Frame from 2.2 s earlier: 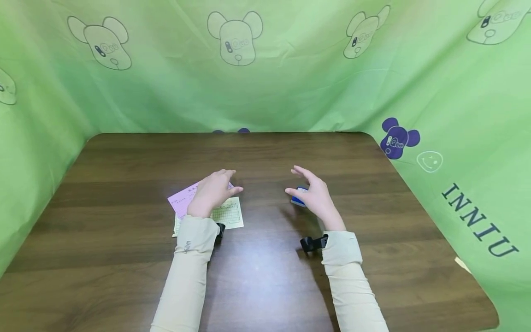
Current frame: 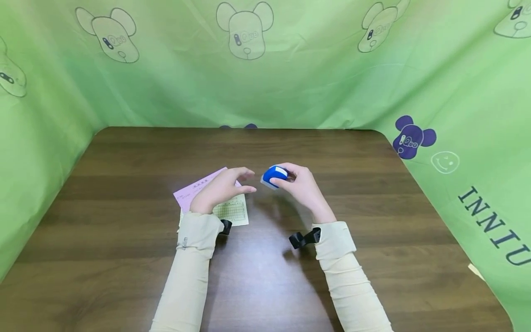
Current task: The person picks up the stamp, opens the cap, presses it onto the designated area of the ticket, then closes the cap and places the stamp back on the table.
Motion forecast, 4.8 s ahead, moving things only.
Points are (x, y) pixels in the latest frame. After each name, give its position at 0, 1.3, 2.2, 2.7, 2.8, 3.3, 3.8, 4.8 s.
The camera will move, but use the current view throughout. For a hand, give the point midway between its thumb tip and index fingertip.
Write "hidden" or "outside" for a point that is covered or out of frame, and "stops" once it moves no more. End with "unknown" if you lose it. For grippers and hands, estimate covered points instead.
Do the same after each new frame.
blue stamp: (275, 176) (263, 183) (263, 193) (263, 194) (263, 194) (262, 195) (261, 196) (265, 194)
clear stamp cap: (266, 184) (250, 184) (248, 195) (248, 197) (248, 197) (247, 197) (247, 198) (243, 196)
left hand: (268, 182) (270, 190) (267, 199) (267, 200) (267, 201) (266, 202) (265, 202) (260, 199)
right hand: (286, 175) (275, 181) (274, 191) (274, 193) (274, 193) (272, 194) (272, 195) (275, 192)

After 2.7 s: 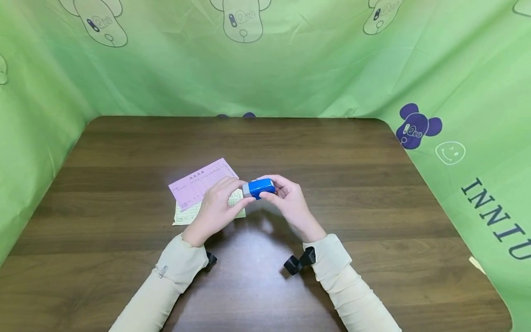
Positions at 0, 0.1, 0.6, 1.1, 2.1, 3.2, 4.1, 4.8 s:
clear stamp cap: (246, 190) (246, 190) (244, 190) (244, 191) (240, 190) (224, 190) (201, 189) (178, 185)
left hand: (266, 194) (266, 194) (264, 195) (263, 195) (258, 192) (240, 191) (217, 189) (194, 185)

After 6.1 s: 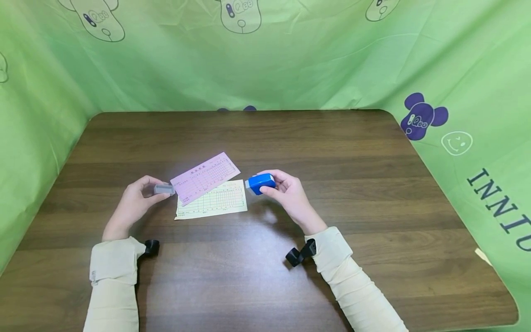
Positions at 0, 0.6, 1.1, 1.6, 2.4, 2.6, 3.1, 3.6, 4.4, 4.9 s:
pink paper ticket: (206, 177) (206, 177) (206, 177) (206, 177) (206, 178) (206, 178) (205, 179) (205, 178) (209, 174) (222, 174)
left hand: (180, 191) (179, 198) (182, 193) (187, 183) (191, 184) (192, 184) (192, 185) (191, 183) (195, 171) (207, 171)

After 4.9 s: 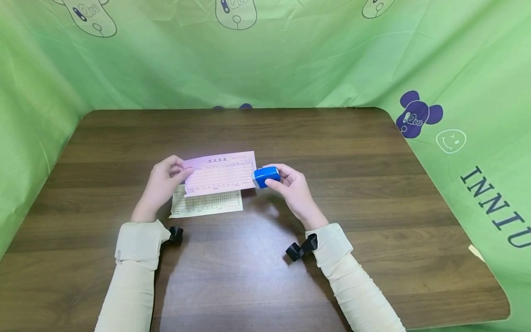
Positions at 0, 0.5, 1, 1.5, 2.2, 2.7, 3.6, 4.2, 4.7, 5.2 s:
blue stamp: (266, 176) (271, 174) (275, 175) (276, 177) (275, 178) (276, 179) (276, 187) (275, 191) (275, 199) (271, 207)
pink paper ticket: (219, 173) (234, 187) (242, 200) (240, 209) stops
left hand: (203, 171) (217, 182) (226, 194) (225, 201) (219, 203) (227, 200) (239, 212) (238, 214) (239, 218) (240, 219)
right hand: (279, 174) (284, 172) (288, 174) (288, 175) (288, 176) (289, 177) (288, 185) (286, 190) (285, 199) (279, 208)

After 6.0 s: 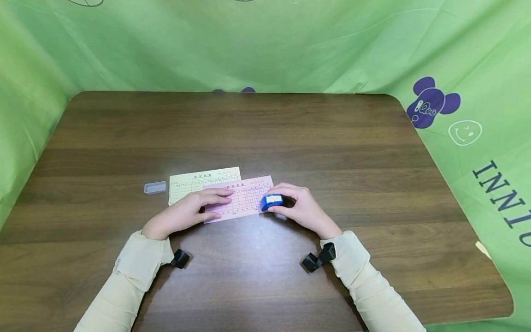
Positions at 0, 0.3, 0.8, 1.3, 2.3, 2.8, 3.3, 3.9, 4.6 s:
blue stamp: (271, 202) (270, 202) (270, 203) (271, 203) (269, 203) (270, 201) (274, 194) (282, 183) (282, 184)
left hand: (240, 209) (240, 209) (239, 208) (240, 208) (238, 207) (239, 207) (239, 207) (238, 206) (235, 196)
right hand: (280, 203) (280, 204) (280, 205) (280, 205) (278, 204) (278, 203) (284, 195) (295, 181) (295, 183)

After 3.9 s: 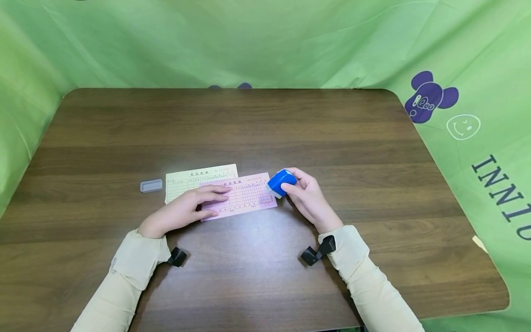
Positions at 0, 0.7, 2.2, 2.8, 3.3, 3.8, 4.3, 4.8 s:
pale yellow paper ticket: (200, 179) (200, 179) (200, 179) (200, 184) (200, 184) (200, 181) (197, 175) (193, 167)
left hand: (237, 206) (233, 196) (188, 181) (185, 182) (186, 187) (185, 182) (182, 173) (175, 168)

